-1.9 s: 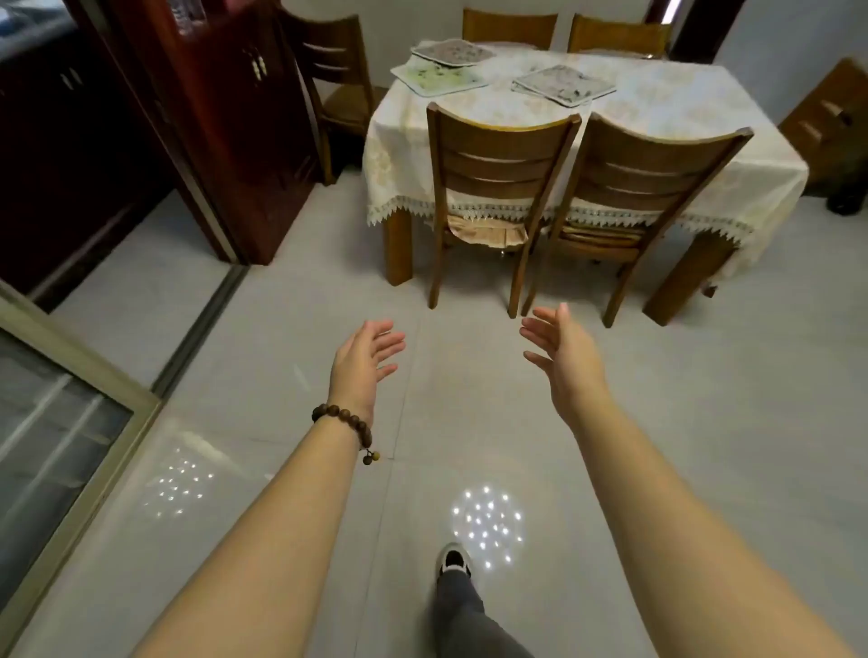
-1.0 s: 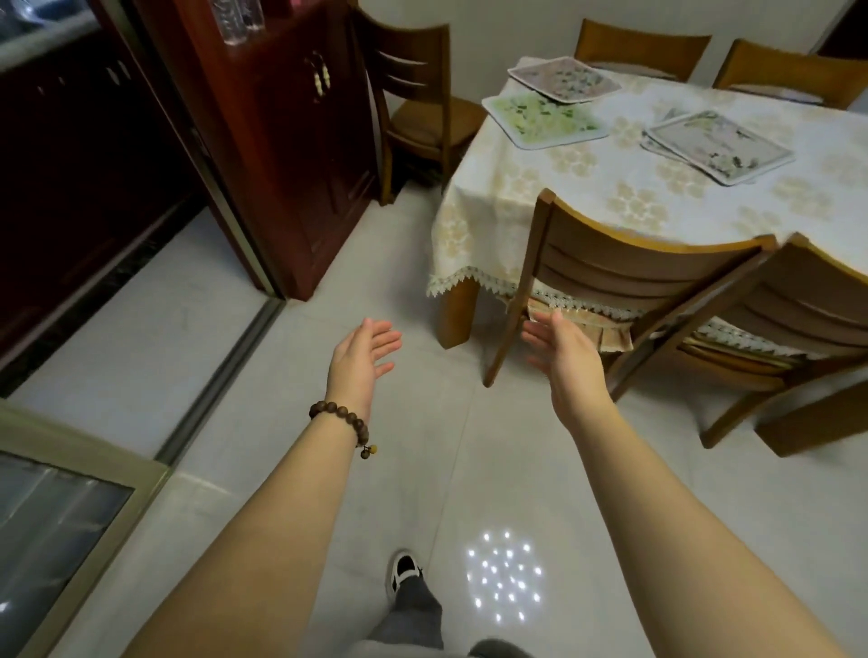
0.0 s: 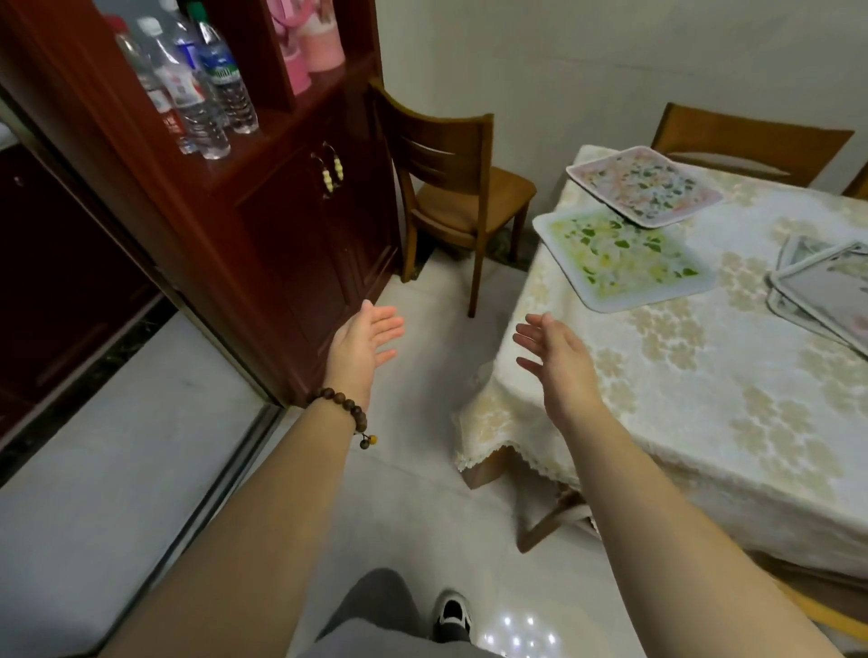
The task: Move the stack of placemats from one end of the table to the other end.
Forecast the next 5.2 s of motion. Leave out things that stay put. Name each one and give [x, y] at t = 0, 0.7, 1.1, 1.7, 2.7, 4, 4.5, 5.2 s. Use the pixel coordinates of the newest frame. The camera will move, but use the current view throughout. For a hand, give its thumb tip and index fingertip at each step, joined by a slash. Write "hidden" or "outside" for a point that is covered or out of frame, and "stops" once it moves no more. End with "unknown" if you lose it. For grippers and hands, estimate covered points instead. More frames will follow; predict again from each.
pink-bordered floral placemat: [643, 185] [643, 185] [643, 185] [643, 185] [656, 182] [614, 253] [615, 246] [703, 249]
green and yellow floral placemat: [621, 254] [621, 254] [621, 254] [621, 254] [621, 254] [557, 271] [557, 263] [630, 270]
left hand: [367, 304]/[396, 309] [412, 155]/[428, 169] [502, 131]/[513, 144] [592, 110]/[598, 124] [613, 156]/[618, 148] [580, 206]/[583, 207] [581, 206]/[590, 201] [658, 205]/[669, 203]
right hand: [545, 318]/[523, 319] [516, 181]/[506, 180] [590, 174]/[584, 179] [672, 176]/[670, 178] [686, 209]/[696, 209] [649, 290]/[654, 301] [647, 282]/[657, 292] [752, 288]/[769, 294]

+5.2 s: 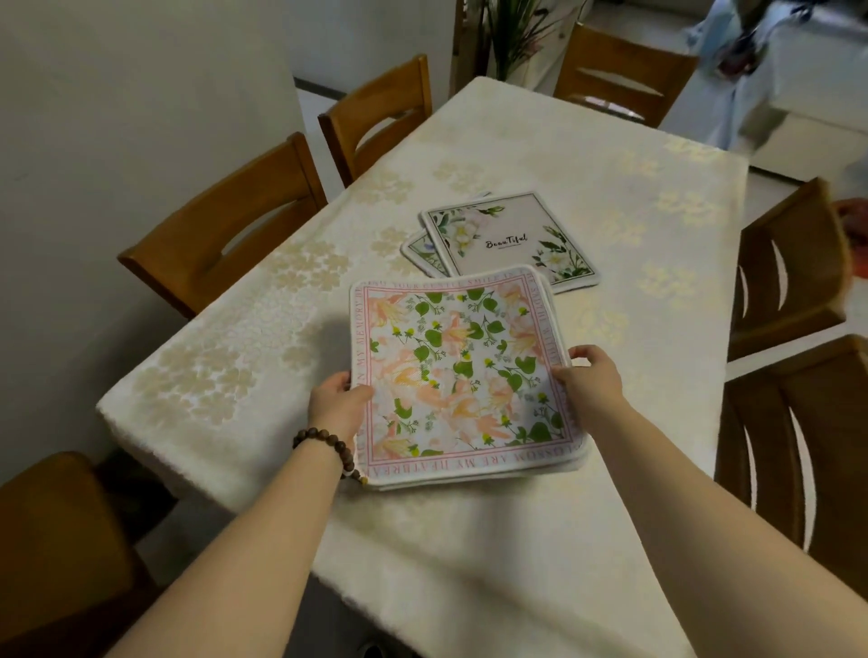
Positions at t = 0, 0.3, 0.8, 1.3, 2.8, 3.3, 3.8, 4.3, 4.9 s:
pink-bordered floral placemat: [461, 372] [506, 296] [513, 234] [506, 243] [495, 253] [497, 243] [448, 251] [345, 247] [320, 266]
pale placemat with script and corner flowers: [507, 241] [507, 241] [517, 272] [528, 304] hidden hidden hidden hidden hidden
blue wildflower BEAUTIFUL placemat: [426, 254] [426, 254] [426, 254] [426, 254] [530, 293] [537, 276] [469, 312] [280, 287] [247, 288]
left hand: [369, 390]/[373, 376] [425, 321]/[427, 310] [453, 255]/[456, 247] [450, 248]/[455, 252] [450, 268]/[447, 265] [434, 257]/[428, 252] [352, 253]/[357, 243] [271, 224]/[282, 212] [267, 233]/[275, 227]
right hand: [555, 367]/[564, 355] [580, 283]/[587, 271] [571, 213]/[576, 204] [563, 230]/[567, 224] [530, 205]/[533, 216] [544, 213]/[547, 208] [531, 235]/[539, 227] [425, 265]/[441, 261] [386, 288]/[413, 286]

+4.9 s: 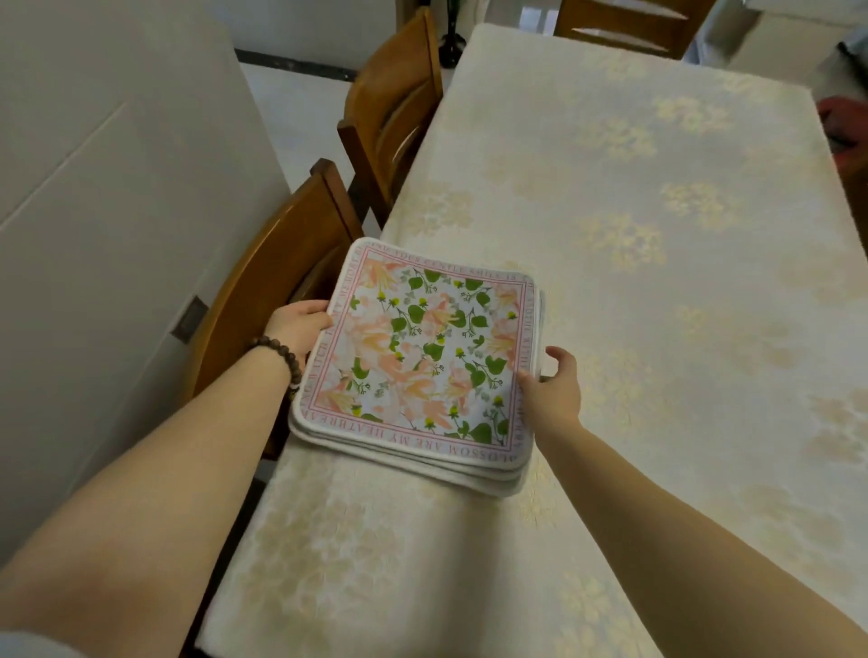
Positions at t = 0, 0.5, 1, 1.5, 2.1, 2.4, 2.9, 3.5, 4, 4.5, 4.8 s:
pink-bordered floral placemat: [420, 353] [422, 352] [450, 337] [458, 332] [453, 315] [468, 303] [494, 296] [692, 344] outside [829, 463] [814, 464]
pale placemat with script and corner flowers: hidden hidden hidden hidden [399, 453] [424, 429] [465, 426] [612, 466] [746, 548] [718, 565] [704, 564]
blue wildflower BEAUTIFUL placemat: [414, 469] [405, 465] [441, 376] stops
left hand: [331, 320]/[336, 305] [332, 319]/[334, 309] [342, 303]/[350, 295] [356, 284]/[367, 273] [358, 265]/[389, 262] [371, 251]/[393, 252] [398, 235]/[417, 240] [556, 308]/[571, 289] [742, 419]/[742, 397] [721, 428]/[725, 409] [709, 427]/[706, 425]
right hand: [519, 366]/[545, 352] [518, 366]/[539, 354] [551, 350]/[576, 341] [562, 369]/[582, 364] [549, 371]/[550, 368] [571, 349]/[559, 355] [607, 351]/[594, 358] [847, 373]/[843, 369] outside outside outside

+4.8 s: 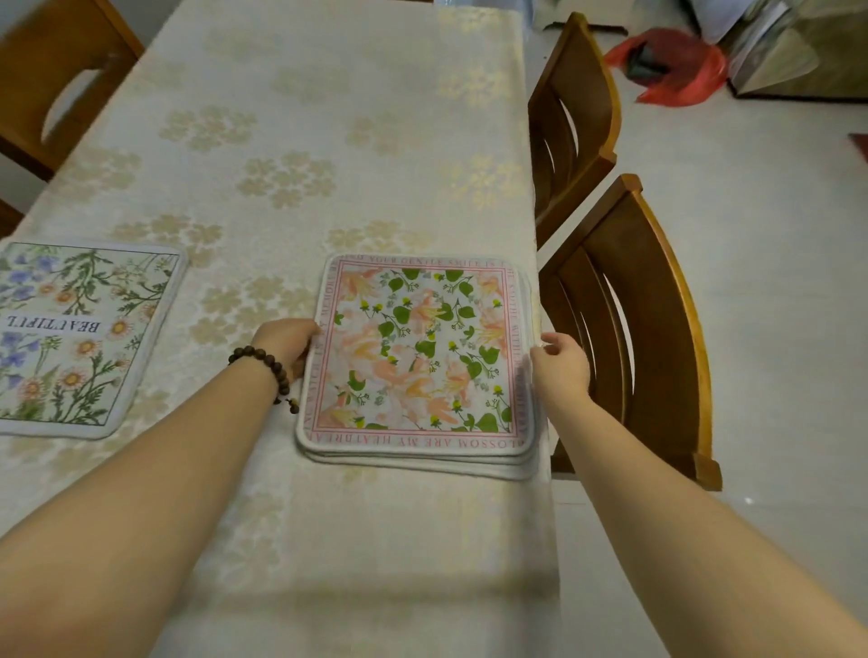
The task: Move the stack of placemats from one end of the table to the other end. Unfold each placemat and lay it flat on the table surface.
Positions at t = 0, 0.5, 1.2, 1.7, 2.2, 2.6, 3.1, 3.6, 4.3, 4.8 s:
pink-bordered floral placemat: [420, 350] [419, 352] [484, 307] [765, 399] outside outside [820, 161] [721, 34] [541, 21] [449, 70]
green and yellow floral placemat: hidden hidden hidden outside outside outside outside [806, 87] [616, 20] hidden
pale placemat with script and corner flowers: [427, 469] [429, 468] [444, 346] stops
left hand: [317, 335]/[326, 335] [319, 331]/[327, 329] [342, 282]/[359, 269] [620, 338]/[635, 328] outside [817, 292]/[813, 284] [721, 147]/[728, 138] [647, 48]/[652, 35] [509, 74]/[506, 68] [441, 120]/[430, 109]
right hand: [536, 347]/[543, 333] [543, 340]/[537, 333] [605, 312]/[621, 296] outside outside outside outside [785, 13]/[777, 10] outside [453, 29]/[445, 22]

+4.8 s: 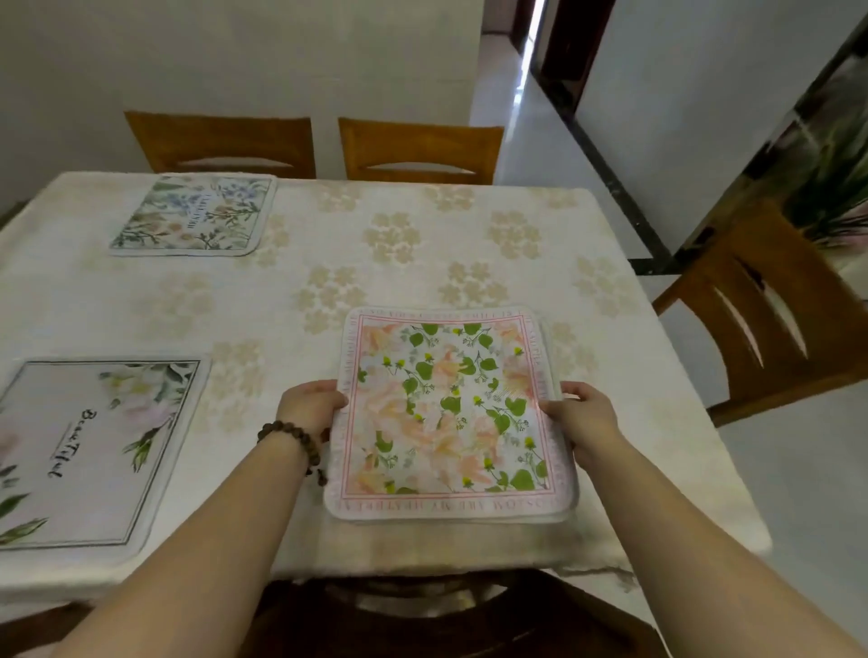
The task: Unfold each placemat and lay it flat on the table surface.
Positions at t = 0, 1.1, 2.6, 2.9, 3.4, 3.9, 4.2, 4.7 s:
pink-bordered floral placemat: [448, 407] [447, 416] outside outside outside outside outside [737, 156]
left hand: [343, 406]/[351, 389] [357, 415]/[365, 396] outside outside outside [867, 260]/outside [820, 218]/[816, 211] [699, 166]/[694, 163]
right hand: [541, 405]/[547, 392] [535, 411]/[534, 405] outside outside outside outside outside [770, 143]/[767, 140]

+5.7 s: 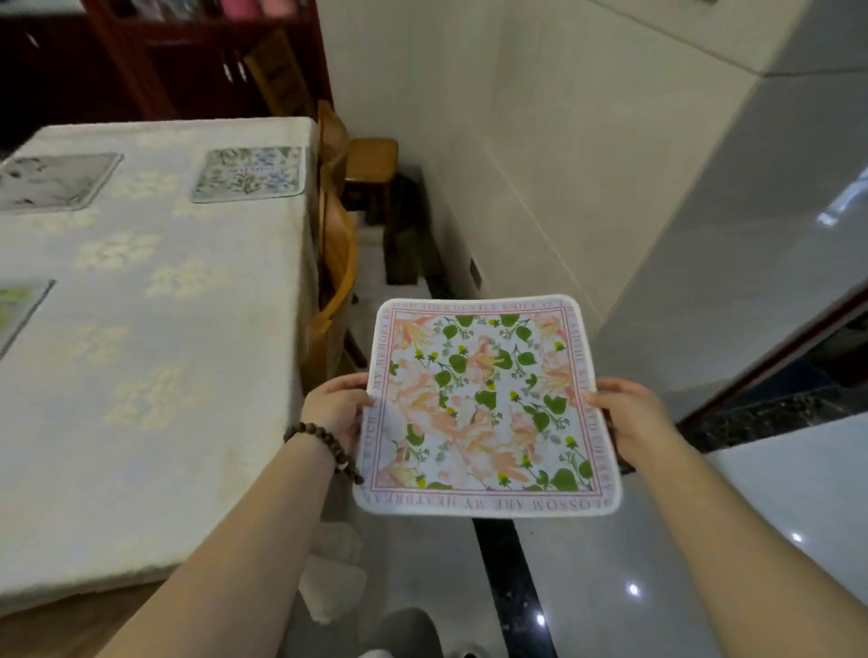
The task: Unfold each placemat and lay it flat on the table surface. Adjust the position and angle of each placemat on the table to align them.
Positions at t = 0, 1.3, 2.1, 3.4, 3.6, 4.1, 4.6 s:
pink-bordered floral placemat: [481, 402] [192, 302] [205, 310] stops
left hand: [373, 403]/[378, 383] [146, 344]/[127, 340] [141, 345]/[159, 343] [282, 136]/[298, 144] [282, 127]/[297, 133] [226, 131]/[241, 136] [207, 154]/[221, 161]
right hand: [582, 399]/[582, 388] [217, 230]/[205, 229] [195, 223]/[205, 237] [379, 98]/[377, 115] [369, 90]/[367, 107] [295, 90]/[295, 106] [254, 109]/[258, 127]

